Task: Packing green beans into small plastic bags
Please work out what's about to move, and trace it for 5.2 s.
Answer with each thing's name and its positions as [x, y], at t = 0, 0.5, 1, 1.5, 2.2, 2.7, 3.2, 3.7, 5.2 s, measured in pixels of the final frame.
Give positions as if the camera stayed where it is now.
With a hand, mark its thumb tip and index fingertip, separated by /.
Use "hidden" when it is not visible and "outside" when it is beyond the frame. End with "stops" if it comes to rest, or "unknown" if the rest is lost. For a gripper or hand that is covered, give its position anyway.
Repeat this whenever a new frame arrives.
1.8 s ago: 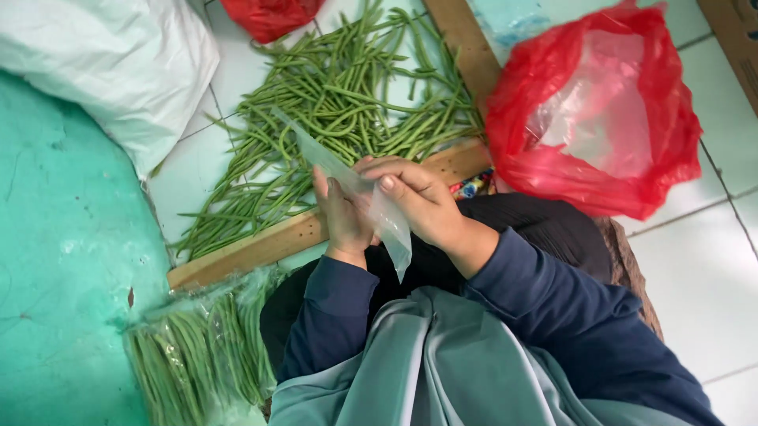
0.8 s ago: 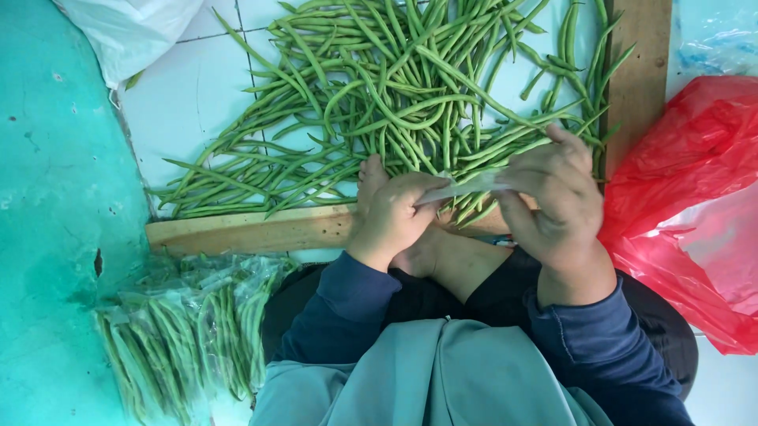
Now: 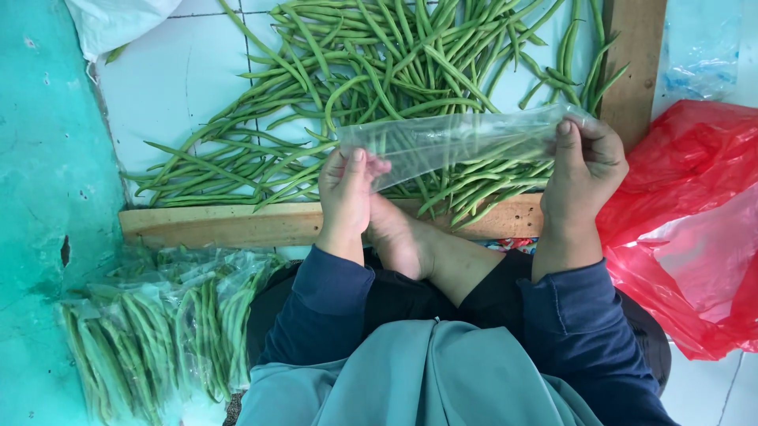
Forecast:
small clear plastic bag: [456, 142] [429, 108] [382, 127] [343, 115] [320, 107] [322, 109] [326, 108] [333, 126] [337, 144]
green bean: hidden hidden hidden hidden hidden hidden hidden [441, 136] [487, 173]
left hand: [360, 155]/[368, 156] [365, 155]/[363, 149] [416, 162]/[416, 150] [306, 144]/[316, 145] [281, 147]/[293, 148] [281, 144]/[297, 148] [284, 141]/[301, 145] [287, 145]/[300, 145] [300, 144]/[308, 143]
right hand: [567, 123]/[575, 122] [557, 122]/[559, 130] [493, 138]/[499, 147] [517, 128]/[507, 125] [489, 155]/[494, 124] [421, 206]/[434, 200] [439, 190]/[448, 177] [472, 155]/[474, 148] [583, 174]/[579, 182]

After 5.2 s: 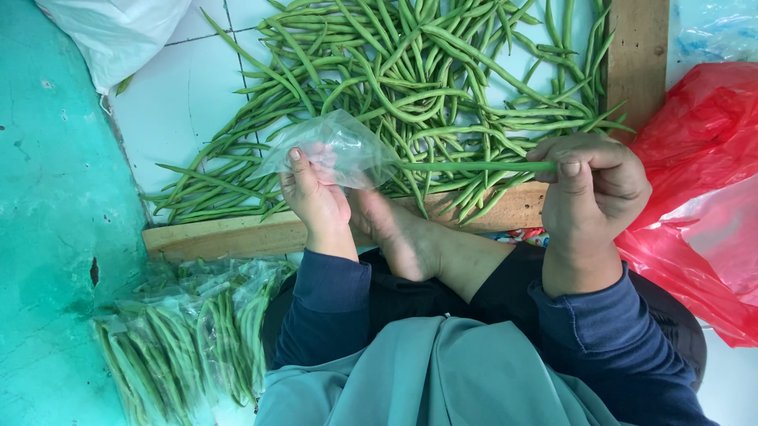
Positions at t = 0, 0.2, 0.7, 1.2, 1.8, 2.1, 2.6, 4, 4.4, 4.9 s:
small clear plastic bag: [332, 150] [344, 153] [399, 155] [391, 156] [342, 138] [324, 139] [314, 141] [328, 133] [321, 132] [311, 131]
green bean: [474, 167] [485, 156] [431, 156] [426, 134] [356, 101] [329, 108] [311, 113] [311, 115] [307, 112] [297, 111]
green bean: hidden hidden hidden hidden hidden hidden [437, 112] [441, 131] hidden hidden
left hand: [294, 154]/[303, 152] [308, 152]/[321, 160] [379, 163]/[384, 165] [365, 163]/[369, 160] [321, 156]/[323, 147] [311, 160]/[307, 150] [307, 158]/[300, 147] [313, 167]/[309, 163] [305, 167]/[302, 156] [294, 167]/[291, 148]
right hand: [570, 159]/[570, 168] [585, 158]/[579, 162] [483, 172]/[488, 167] [479, 162]/[480, 144] [419, 209]/[434, 201] [445, 177]/[457, 167] [504, 134]/[502, 124] [487, 135]/[468, 127] [412, 207]/[408, 200] [496, 137]/[485, 120]

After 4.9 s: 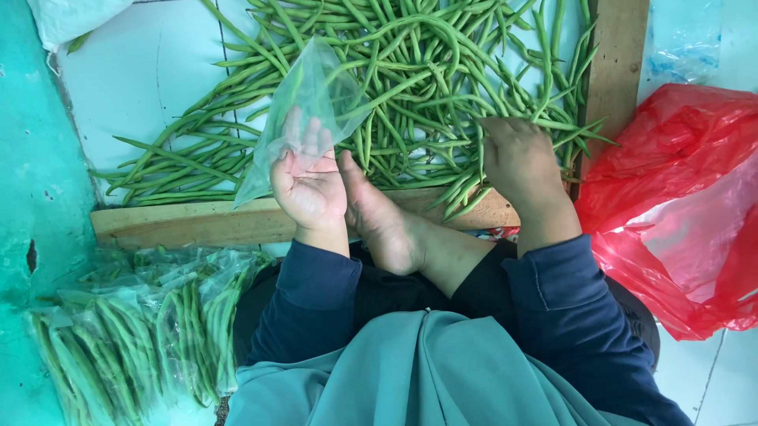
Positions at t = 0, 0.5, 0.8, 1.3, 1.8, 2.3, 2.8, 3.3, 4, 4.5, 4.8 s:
small clear plastic bag: [306, 116] [327, 123] [327, 122] [340, 132] [346, 137] [361, 139] [393, 151] [399, 157] [391, 159] [438, 130] [417, 149]
green bean: [293, 92] [316, 102] [314, 104] [329, 108] [328, 115] [349, 118] hidden hidden hidden hidden hidden
green bean: hidden hidden hidden hidden [528, 132] [542, 148] [453, 148] [416, 145] [397, 159] [434, 146] [407, 167]
left hand: [285, 152]/[283, 131] [306, 157]/[308, 149] [305, 156]/[310, 151] [321, 158]/[326, 165] [339, 157]/[325, 140] [360, 160]/[353, 138] [387, 165]/[413, 157] [385, 169]/[404, 179] [393, 164]/[404, 175] [454, 189]/[467, 180] [392, 156]/[420, 146]
right hand: [488, 138]/[479, 120] [414, 203]/[414, 186] [491, 136]/[481, 123] [443, 182]/[436, 165] [521, 130]/[529, 125] [587, 140]/[586, 131] [493, 138]/[492, 133] [485, 138]/[485, 130] [423, 214]/[425, 173] [511, 151]/[499, 159] [488, 173]/[480, 182]

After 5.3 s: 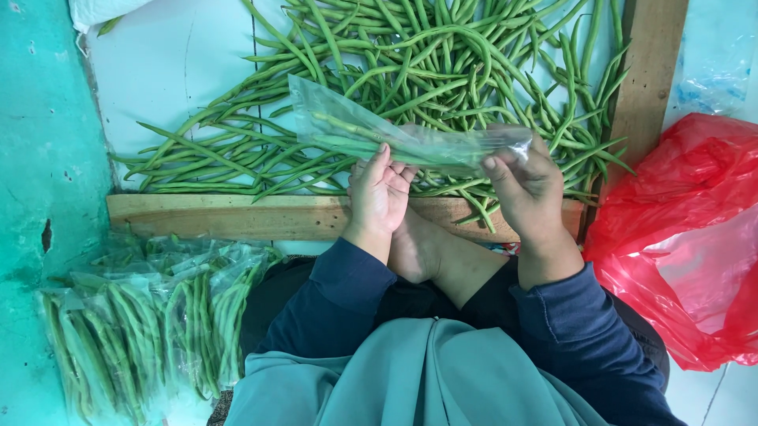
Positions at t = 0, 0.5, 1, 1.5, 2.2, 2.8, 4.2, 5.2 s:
small clear plastic bag: [397, 133] [335, 109] [311, 110] [309, 112] [319, 113] [328, 117] [366, 118] [398, 143]
green bean: [367, 133] [294, 125] [270, 135] [268, 136] [285, 135] [291, 134] [328, 133] hidden
green bean: [391, 154] [345, 138] [328, 137] [329, 136] [336, 140] [347, 143] [359, 150] [387, 171]
left hand: [385, 149]/[384, 149] [309, 129]/[323, 124] [285, 139]/[299, 121] [284, 145]/[298, 123] [296, 144]/[306, 121] [332, 145]/[324, 136] [354, 143]/[352, 153] [366, 158]/[373, 157]
right hand: [477, 151]/[479, 158] [486, 152]/[489, 148] [464, 185]/[466, 156] [479, 145]/[489, 116] [474, 135]/[488, 113] [531, 133]/[533, 121] [508, 154]/[498, 134] [486, 146]/[486, 144]

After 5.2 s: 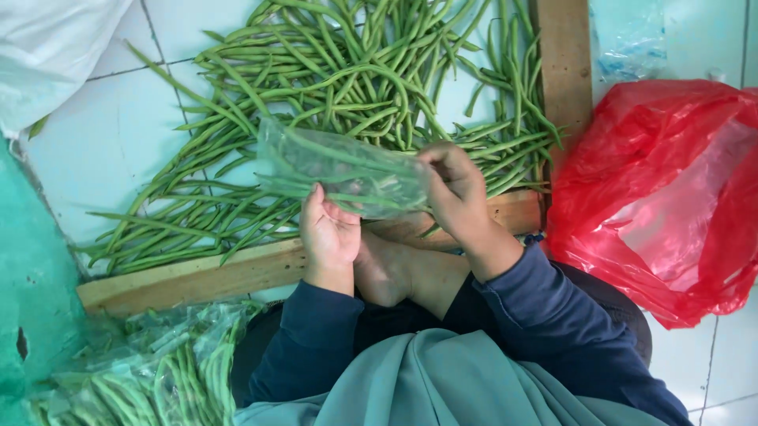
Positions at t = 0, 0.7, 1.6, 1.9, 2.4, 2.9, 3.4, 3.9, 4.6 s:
small clear plastic bag: [341, 172] [276, 169] [261, 143] [249, 163] [287, 207] [300, 231] [338, 268] [336, 298] [347, 193]
green bean: hidden [243, 191] [230, 174] hidden hidden hidden hidden hidden hidden
green bean: [343, 196] [291, 194] [278, 170] [271, 184] [300, 229] [306, 249] [332, 285] [336, 296] [346, 194]
green bean: [349, 156] [275, 167] [256, 142] [246, 160] [279, 209] [291, 231] [334, 267] [332, 276] [349, 174]
green bean: hidden hidden hidden hidden hidden [514, 352] [432, 353] [366, 310] [362, 162]
left hand: [320, 189]/[326, 186] [253, 196]/[255, 174] [255, 183]/[254, 168] [241, 185]/[237, 171] [267, 225]/[265, 214] [276, 251]/[282, 235] [307, 286]/[303, 259] [306, 287]/[298, 260] [319, 189]/[328, 179]
right hand: [419, 162]/[418, 161] [415, 140]/[416, 125] [423, 108]/[425, 84] [453, 166]/[450, 144] [473, 201]/[473, 189] [573, 384]/[579, 377] [497, 373]/[507, 372] [432, 322]/[438, 325] [434, 212]/[434, 215]

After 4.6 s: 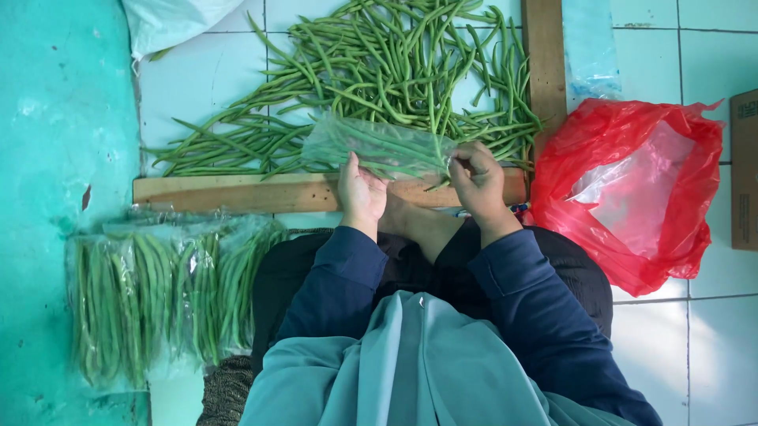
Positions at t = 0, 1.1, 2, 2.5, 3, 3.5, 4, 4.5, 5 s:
small clear plastic bag: [379, 148] [353, 125] [342, 110] [345, 108] [353, 105] [379, 118] [371, 117] [343, 116] [343, 121]
green bean: [373, 164] hidden [341, 132] [349, 131] [356, 127] [368, 143] [364, 139] [344, 134] [344, 137]
green bean: [379, 148] [352, 116] [335, 101] [334, 100] [341, 97] [370, 115] [365, 117] [338, 116] [338, 122]
green bean: [391, 140] [359, 107] [335, 88] [332, 86] [342, 83] [373, 97] [372, 95] [344, 93] [344, 97]
long green bean: hidden [491, 94] [500, 99] [434, 111] [414, 118] [393, 126] [383, 119] [357, 114] [357, 119]
left hand: [353, 156]/[361, 150] [326, 138]/[344, 124] [328, 124]/[324, 109] [340, 118]/[338, 102] [346, 112]/[335, 95] [375, 139]/[366, 132] [355, 121]/[358, 114] [326, 125]/[334, 110] [324, 135]/[332, 120]
right hand: [449, 157]/[448, 155] [558, 106]/[559, 102] [585, 109]/[587, 105] [514, 121]/[512, 117] [498, 124]/[495, 120] [443, 153]/[455, 147] [474, 120]/[471, 111] [434, 172]/[433, 157] [431, 175]/[433, 164]

